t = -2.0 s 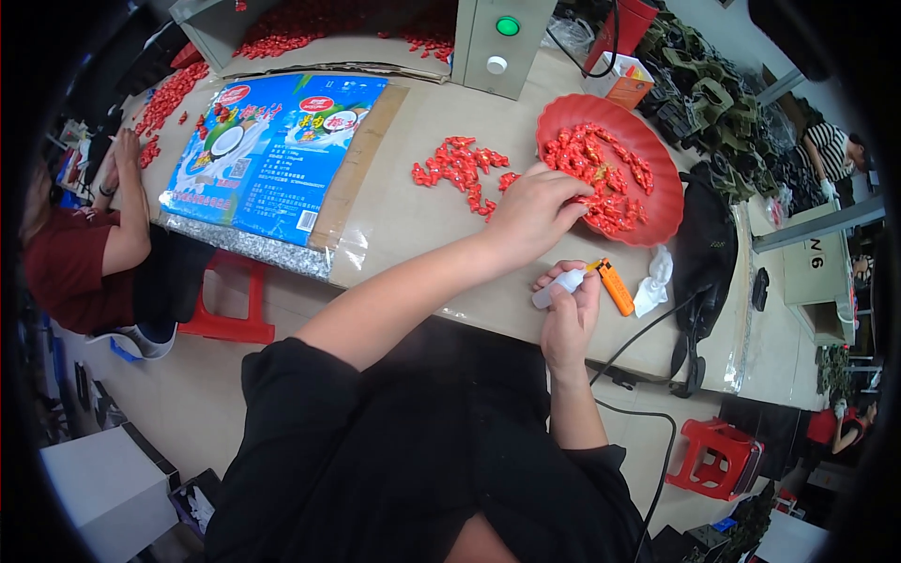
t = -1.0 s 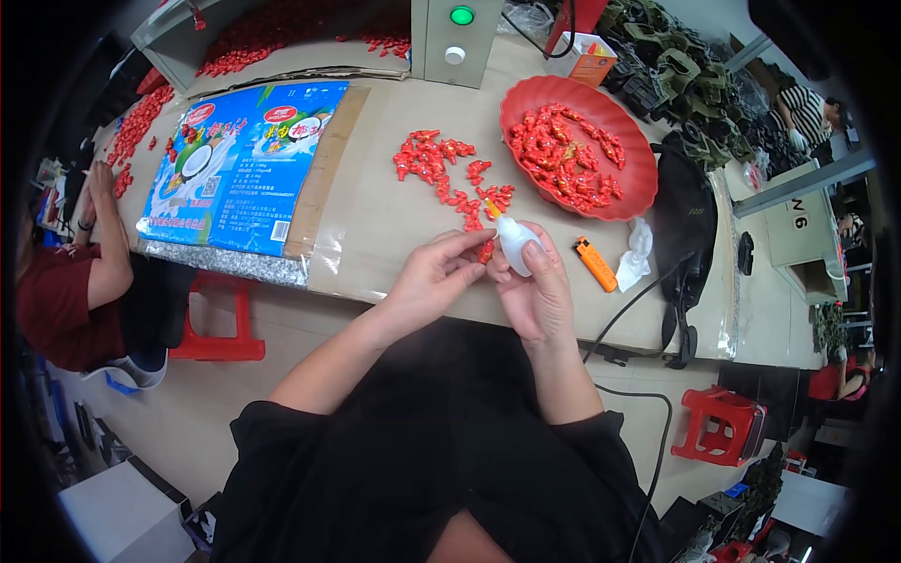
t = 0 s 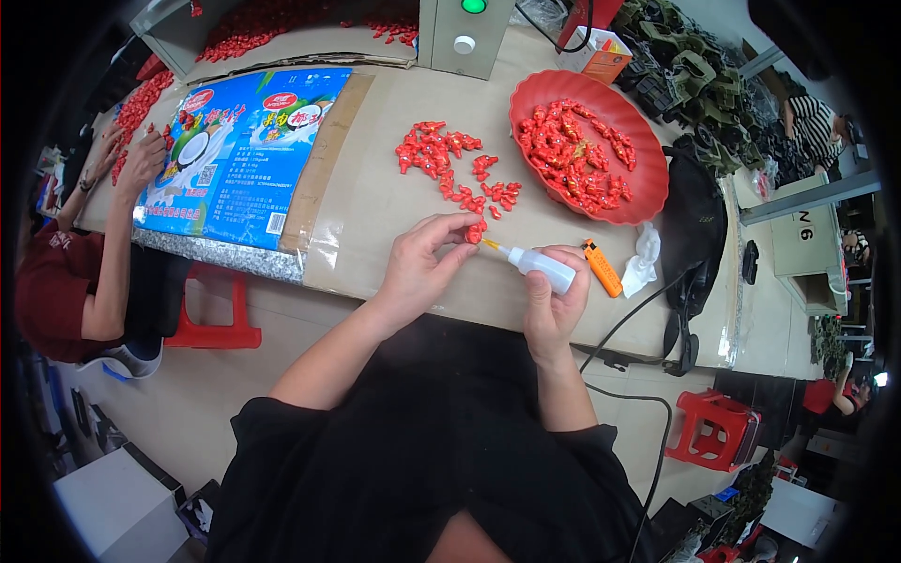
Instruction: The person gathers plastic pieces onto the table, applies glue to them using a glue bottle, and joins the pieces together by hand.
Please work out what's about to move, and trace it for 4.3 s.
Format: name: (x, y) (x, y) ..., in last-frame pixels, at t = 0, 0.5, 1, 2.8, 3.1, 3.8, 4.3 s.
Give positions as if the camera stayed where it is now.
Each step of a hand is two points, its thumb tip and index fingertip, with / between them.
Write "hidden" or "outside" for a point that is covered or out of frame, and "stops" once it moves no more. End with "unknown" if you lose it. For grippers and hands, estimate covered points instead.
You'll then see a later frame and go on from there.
white glue bottle with yellow nozzle: (542, 267) (539, 267) hidden (540, 272) (539, 270) (546, 268) (553, 235)
red plastic figurine body: (476, 232) (475, 233) (476, 233) (473, 233) (474, 234) (474, 235) (439, 215)
left hand: (475, 249)/(479, 220) (474, 251)/(480, 221) (476, 252)/(479, 222) (474, 250)/(477, 222) (475, 251)/(478, 223) (474, 252)/(479, 224) (444, 231)/(440, 200)

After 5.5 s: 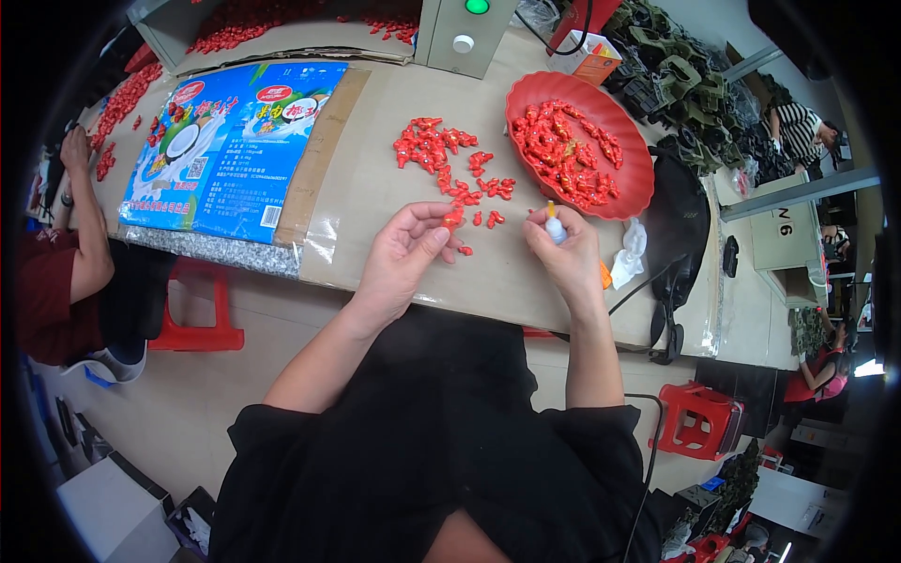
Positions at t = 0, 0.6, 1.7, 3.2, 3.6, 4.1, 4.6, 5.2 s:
white glue bottle with yellow nozzle: (555, 228) (482, 246) (536, 269) (523, 273) stops
red plastic figurine body: (452, 220) (419, 215) (476, 261) stops
small red plastic figurine part: (465, 251) hidden (492, 261) stops
left hand: (447, 232)/(452, 210) (415, 226)/(419, 205) (468, 261)/(485, 253) (474, 267)/(488, 247) stops
right hand: (527, 228)/(533, 231) (467, 258)/(479, 239) (501, 264)/(499, 263) (493, 271)/(493, 267) stops

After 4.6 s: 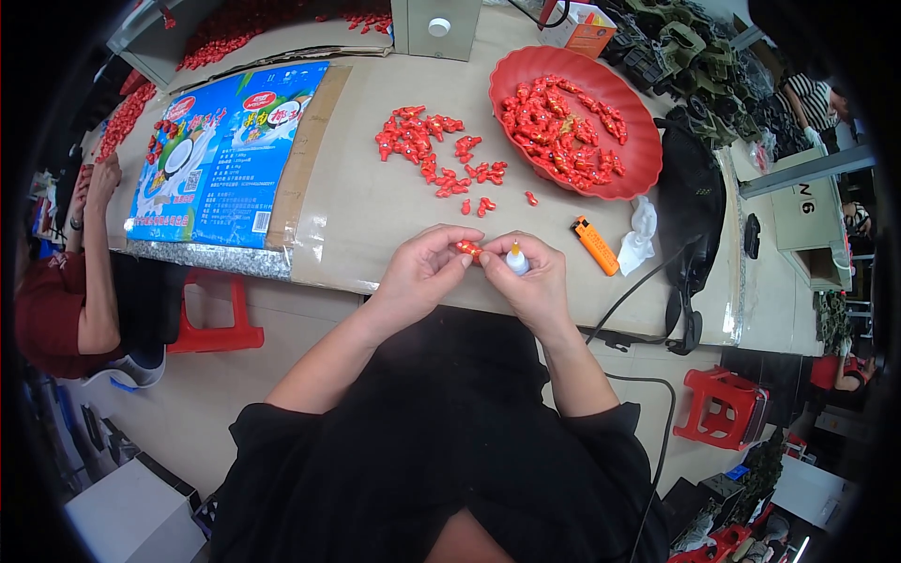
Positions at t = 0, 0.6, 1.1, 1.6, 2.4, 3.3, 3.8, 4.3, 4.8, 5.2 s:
white glue bottle with yellow nozzle: (517, 260) (517, 259) (517, 260) (519, 268) (537, 253) (521, 235) (554, 234) (536, 252) stops
red plastic figurine body: (466, 248) (466, 248) (465, 247) (466, 245) (548, 156) hidden hidden hidden hidden hidden
small red plastic figurine part: (477, 252) (477, 252) (477, 252) (484, 251) (562, 160) hidden hidden hidden hidden hidden
red plastic figurine body: hidden hidden hidden hidden hidden (438, 213) (462, 225) stops
left hand: (470, 260)/(484, 237) (472, 260)/(485, 237) (472, 260)/(485, 239) (466, 259)/(476, 231) (550, 166)/(558, 147) (440, 233)/(442, 194) (464, 242)/(466, 213) stops
right hand: (486, 258)/(486, 256) (486, 258)/(486, 256) (487, 258)/(487, 256) (486, 263)/(491, 250) (533, 253)/(550, 234) (527, 241)/(530, 212) (561, 235)/(556, 218) (527, 259)/(541, 239) stops

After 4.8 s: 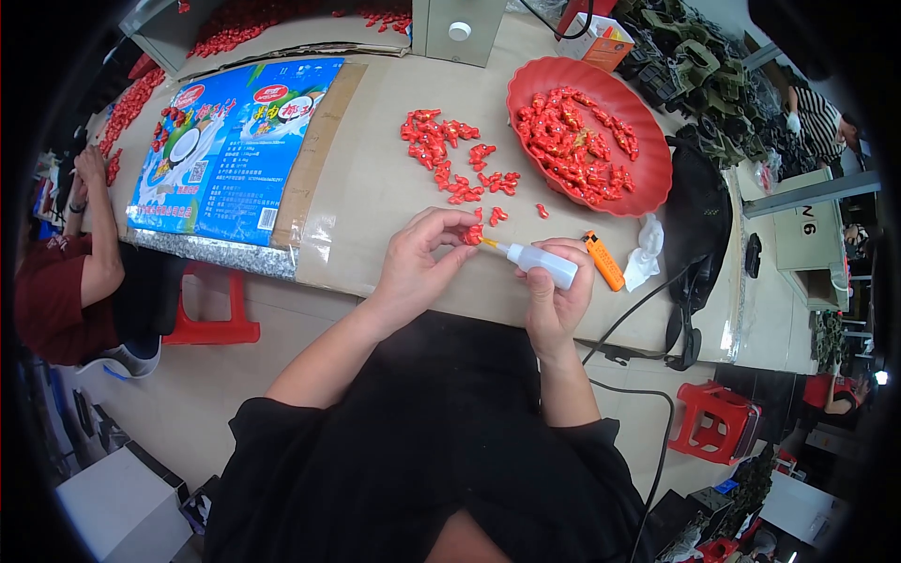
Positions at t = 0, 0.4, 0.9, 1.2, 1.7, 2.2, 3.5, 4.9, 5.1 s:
white glue bottle with yellow nozzle: (543, 265) (544, 265) (544, 266) (544, 263) (542, 263) hidden (565, 229) (549, 275) (544, 278)
red plastic figurine body: (472, 235) (473, 235) (471, 235) (472, 235) (472, 236) (473, 236) (470, 235) (486, 259) (485, 258)
small red plastic figurine part: (542, 211) (542, 211) (542, 211) (542, 211) (542, 211) (542, 211) (541, 211) (500, 263) (496, 262)
left hand: (473, 251)/(478, 223) (473, 252)/(475, 222) (472, 251)/(474, 223) (471, 251)/(477, 224) (472, 252)/(479, 224) (471, 252)/(478, 225) (469, 253)/(473, 221) (473, 260)/(495, 245) unknown

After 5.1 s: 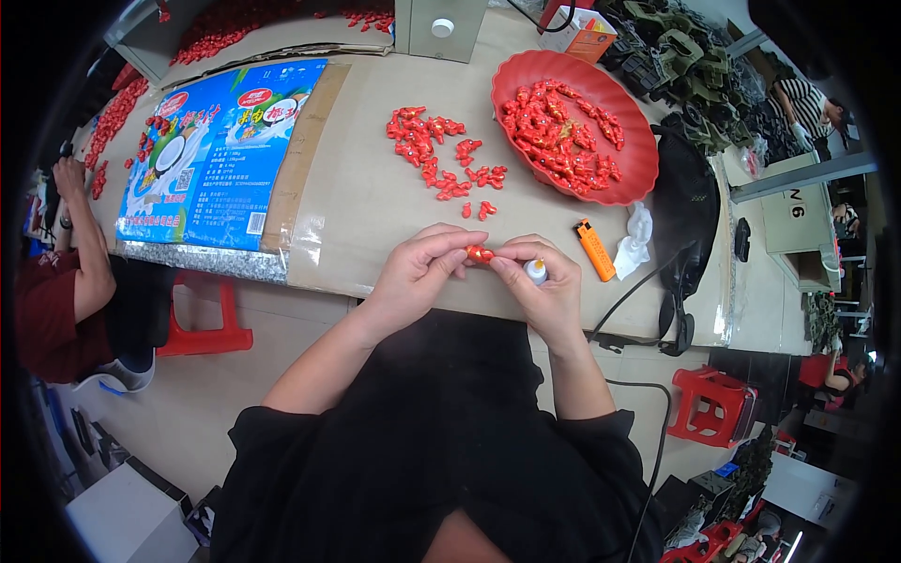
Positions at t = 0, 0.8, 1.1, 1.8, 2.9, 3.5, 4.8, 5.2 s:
white glue bottle with yellow nozzle: (535, 270) (528, 266) (523, 268) (519, 266) (520, 262) (517, 265) (525, 275) (523, 275)

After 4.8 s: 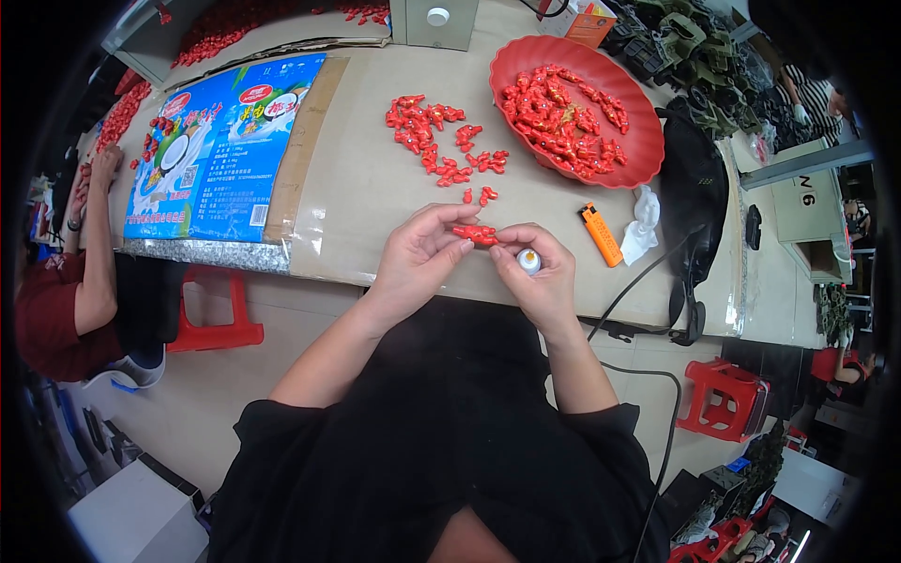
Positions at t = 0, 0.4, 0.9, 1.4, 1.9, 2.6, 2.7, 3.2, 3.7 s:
white glue bottle with yellow nozzle: (528, 260) (526, 261) (525, 257) (527, 256) (522, 258) (545, 257) (545, 257) (545, 238) (542, 230)
red plastic figurine body: (469, 232) (470, 235) (473, 236) (473, 238) (472, 239) (559, 142) (564, 139) hidden hidden
left hand: (470, 245)/(476, 211) (471, 247)/(476, 210) (471, 245)/(484, 224) (475, 248)/(489, 229) (474, 249)/(488, 229) (551, 150)/(555, 140) (561, 146)/(564, 136) (451, 170)/(453, 160) (415, 155)/(426, 131)
right hand: (495, 254)/(498, 243) (493, 256)/(498, 245) (493, 249)/(497, 239) (494, 254)/(495, 246) (490, 253)/(492, 249) (513, 245)/(518, 229) (513, 246)/(516, 230) (540, 242)/(552, 210) (541, 234)/(552, 205)

